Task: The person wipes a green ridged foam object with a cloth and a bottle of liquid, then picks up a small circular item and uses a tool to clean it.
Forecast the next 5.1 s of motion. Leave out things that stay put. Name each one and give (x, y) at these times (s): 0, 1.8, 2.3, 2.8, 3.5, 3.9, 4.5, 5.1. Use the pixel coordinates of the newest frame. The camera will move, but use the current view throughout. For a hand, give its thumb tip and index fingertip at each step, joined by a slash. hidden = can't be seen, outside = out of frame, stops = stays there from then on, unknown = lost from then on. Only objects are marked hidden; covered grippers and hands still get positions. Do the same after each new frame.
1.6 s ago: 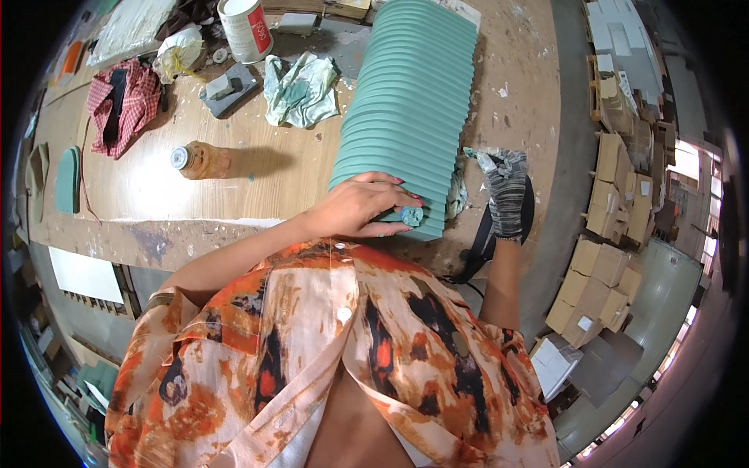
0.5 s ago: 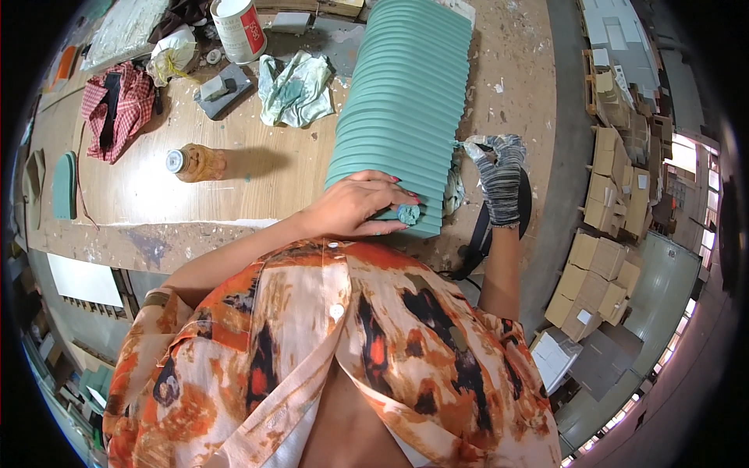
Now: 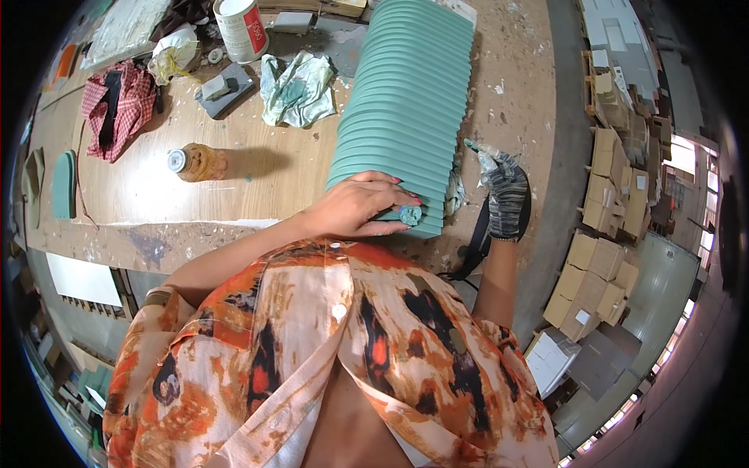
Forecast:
small thin scraper tool: (472, 145) (461, 145) (460, 144) (457, 145) (456, 145) (459, 147) (462, 149) (456, 154)
right hand: (483, 160)/(483, 153) (469, 158)/(471, 151) (467, 155)/(466, 148) (462, 153)/(464, 145) (466, 156)/(467, 148) (470, 159)/(471, 151) (474, 163)/(473, 156) (464, 166)/(464, 158)

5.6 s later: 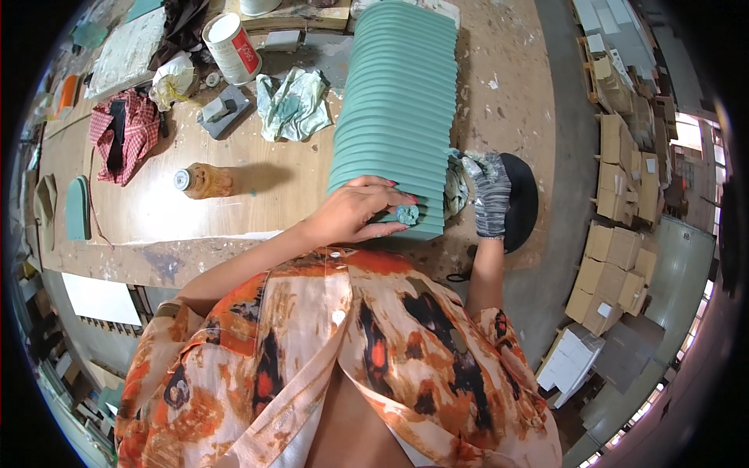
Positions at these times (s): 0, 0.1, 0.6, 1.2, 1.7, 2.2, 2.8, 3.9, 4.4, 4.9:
small round teal putty lump: (407, 214) (407, 215) (407, 215) (409, 213) (374, 204) (314, 176) (311, 173) (308, 186) stops
small thin scraper tool: (454, 153) (465, 151) (453, 157) (451, 145) (463, 144) (359, 156) (330, 171) (361, 134) (360, 128) (356, 129)
left hand: (399, 230)/(410, 202) (398, 230)/(408, 202) (398, 231)/(407, 204) (399, 229)/(412, 200) (367, 225)/(376, 191) (320, 197)/(314, 165) (313, 192)/(308, 160) (311, 204)/(309, 172) (306, 205)/(303, 174) (305, 203)/(302, 171)
right hand: (468, 163)/(467, 157) (478, 164)/(476, 160) (467, 162)/(465, 152) (469, 147)/(465, 138) (478, 148)/(476, 137) (381, 172)/(378, 159) (352, 177)/(356, 169) (372, 134)/(368, 118) (369, 126)/(362, 118) (365, 129)/(359, 119)

